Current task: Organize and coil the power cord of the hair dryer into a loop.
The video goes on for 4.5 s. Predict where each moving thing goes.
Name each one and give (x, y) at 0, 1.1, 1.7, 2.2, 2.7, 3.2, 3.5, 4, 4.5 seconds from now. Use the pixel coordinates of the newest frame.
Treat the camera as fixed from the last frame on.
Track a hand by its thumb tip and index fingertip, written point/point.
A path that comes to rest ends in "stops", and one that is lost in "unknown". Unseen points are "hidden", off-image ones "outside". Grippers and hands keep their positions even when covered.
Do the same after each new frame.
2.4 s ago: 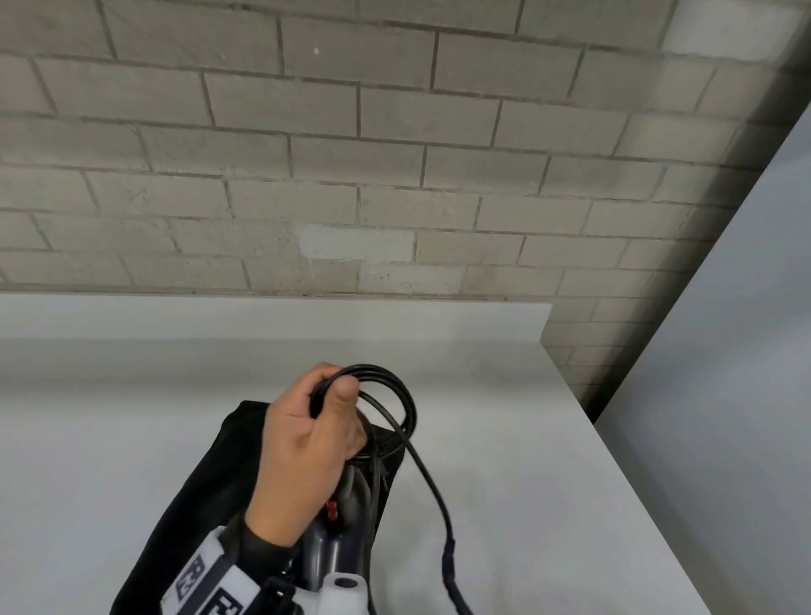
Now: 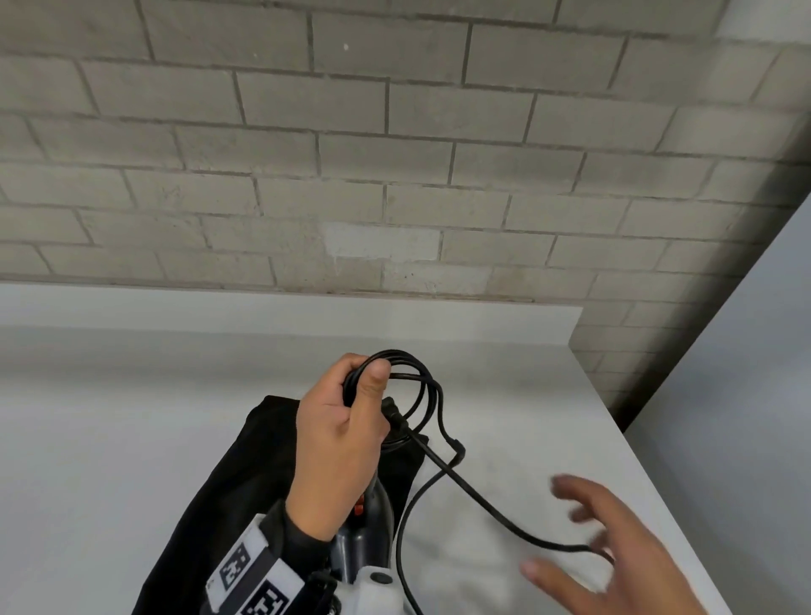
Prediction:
black hair dryer power cord: hidden (431, 412) (433, 407) (447, 430) (436, 430) (433, 431) (442, 435) (436, 425) (434, 435)

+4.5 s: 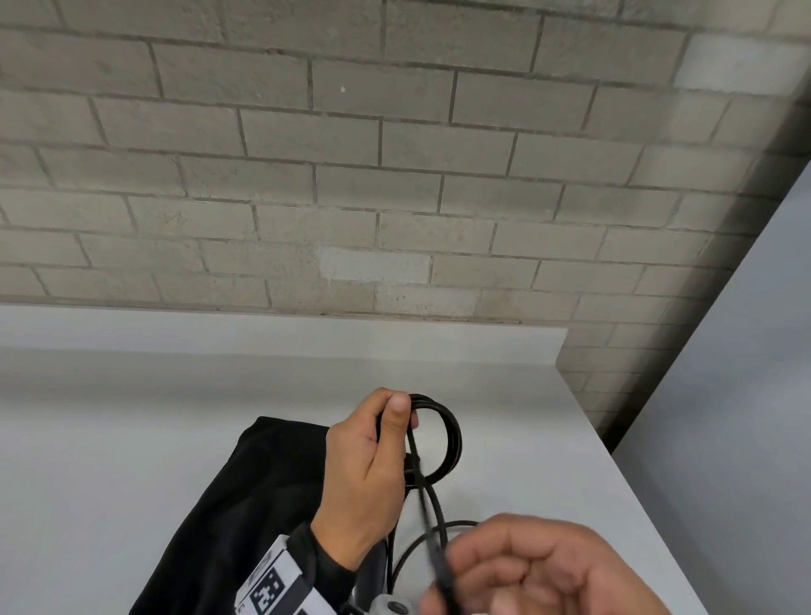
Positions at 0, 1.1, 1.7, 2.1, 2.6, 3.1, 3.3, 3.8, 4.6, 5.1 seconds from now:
black hair dryer power cord: (424, 446) (454, 465) (409, 441) (417, 448) (389, 433) (385, 438) (411, 445) (385, 429) (411, 434) (402, 431)
left hand: (400, 396)/(415, 430) (439, 426)/(445, 455) (376, 394)/(392, 426) (392, 403)/(403, 434) (349, 385)/(368, 418) (345, 391)/(366, 425) (382, 402)/(397, 436) (337, 382)/(360, 416) (385, 392)/(397, 423) (383, 398)/(389, 417)
right hand: outside/(439, 588) (516, 568)/(504, 570) (500, 597)/outside (484, 561)/(468, 531) (473, 565)/(477, 588) outside/(544, 515) (409, 525)/(428, 442) (567, 547)/(550, 551) (375, 569)/(385, 505) (409, 529)/(408, 504)

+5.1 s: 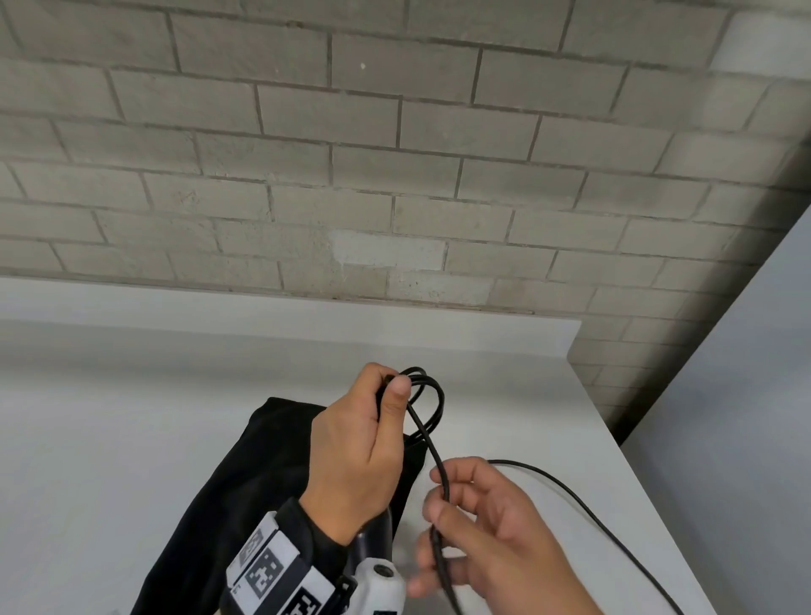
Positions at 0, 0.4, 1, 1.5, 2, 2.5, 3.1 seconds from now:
black hair dryer power cord: (418, 416) (423, 414) (459, 444) (450, 448) (429, 435) (432, 419) (427, 409)
left hand: (401, 382)/(405, 402) (405, 378)/(406, 393) (469, 442)/(439, 455) (456, 436)/(430, 466) (410, 396)/(410, 430) (411, 387)/(434, 412) (401, 363)/(412, 436)
right hand: (423, 512)/(422, 488) (503, 516)/(480, 505) (463, 341)/(452, 350) (463, 426)/(426, 408) (424, 470)/(414, 452) (426, 457)/(456, 416) (429, 445)/(432, 423)

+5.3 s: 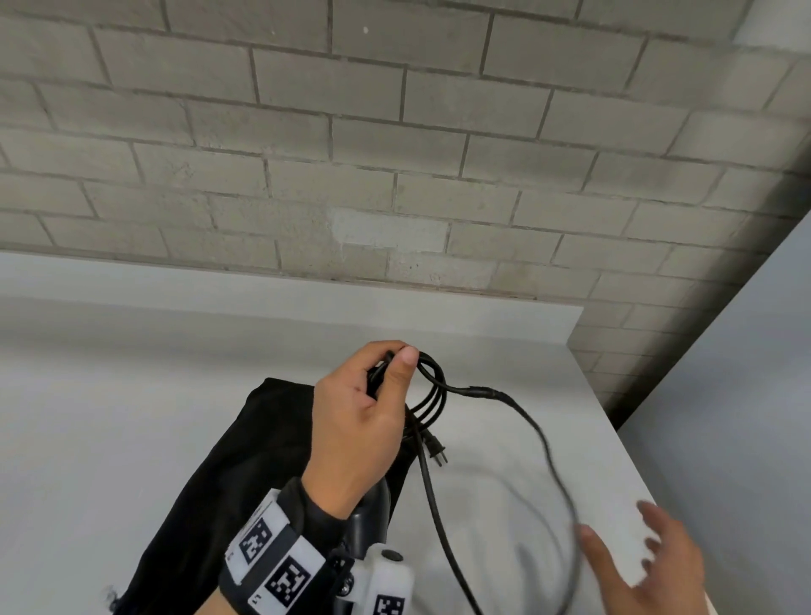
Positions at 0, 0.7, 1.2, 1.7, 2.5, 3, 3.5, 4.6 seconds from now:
black hair dryer power cord: (426, 396) (404, 383) (424, 399) (421, 408) (449, 424) (454, 434) (449, 437) (431, 408)
left hand: (416, 351)/(420, 354) (381, 335)/(390, 351) (406, 356)/(413, 375) (408, 365)/(409, 380) (443, 408)/(424, 423) (467, 423)/(427, 443) (436, 406)/(419, 442) (420, 375)/(415, 414)
right hand: (568, 521)/(614, 501) (462, 586)/(465, 601) (447, 566)/(449, 496) (450, 453)/(446, 451) (488, 371)/(472, 375) (467, 368)/(447, 366) (458, 392)/(444, 375) (431, 432)/(430, 416)

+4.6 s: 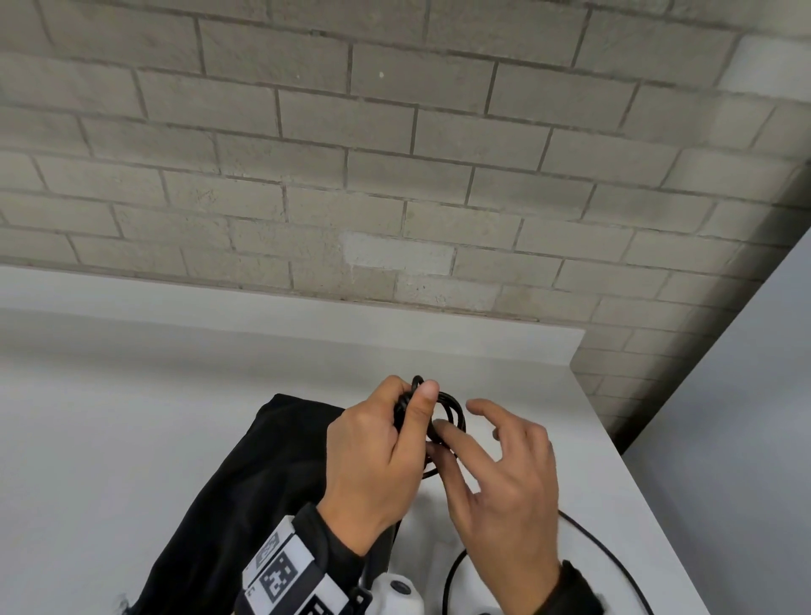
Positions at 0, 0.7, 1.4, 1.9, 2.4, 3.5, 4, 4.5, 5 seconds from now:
black hair dryer power cord: (440, 421) (456, 439) (452, 432) (423, 408) (400, 402) (398, 400) (415, 411) (432, 424) (452, 438)
left hand: (431, 388)/(425, 425) (436, 390)/(440, 406) (431, 382)/(432, 409) (402, 359)/(403, 402) (374, 352)/(381, 389) (373, 351)/(382, 382) unknown
right hand: (439, 445)/(438, 430) (474, 464)/(453, 476) (595, 487)/(536, 516) unknown

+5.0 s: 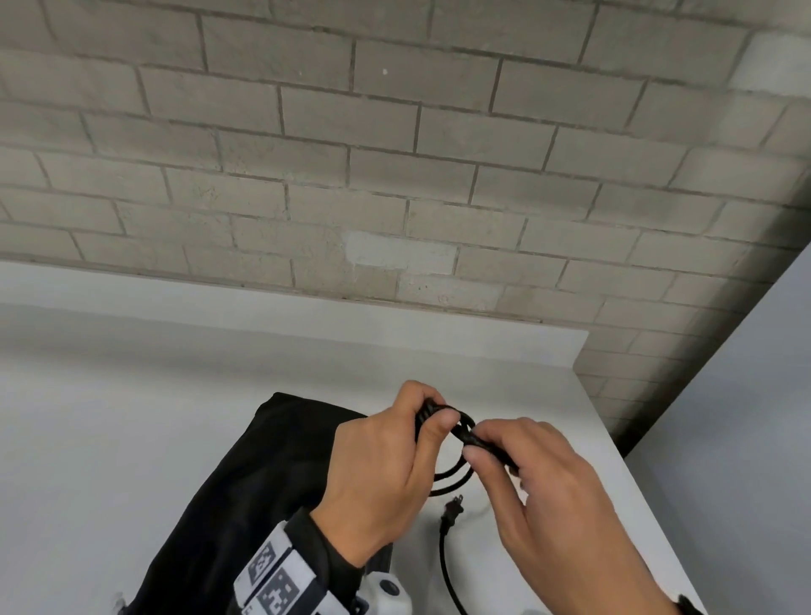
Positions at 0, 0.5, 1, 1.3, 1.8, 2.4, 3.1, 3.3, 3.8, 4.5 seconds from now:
black hair dryer power cord: (451, 441) (464, 447) (469, 453) (467, 467) (443, 444) (443, 441) (454, 430) (455, 427) (457, 428) (460, 433)
left hand: (454, 411)/(444, 408) (467, 439)/(449, 412) (491, 460)/(449, 433) (479, 452)/(445, 448) (455, 430)/(432, 433) (436, 409)/(438, 408) (452, 409)/(458, 409) (458, 413)/(454, 411) (473, 422)/(462, 406) (468, 415)/(455, 400)
right hand: (469, 457)/(462, 449) (498, 442)/(490, 454) (493, 423)/(493, 447) (472, 417)/(468, 442) (454, 458)/(441, 412) (430, 479)/(440, 438) (458, 448)/(460, 437) (451, 448)/(459, 431) (443, 443)/(422, 452) (463, 440)/(446, 484)

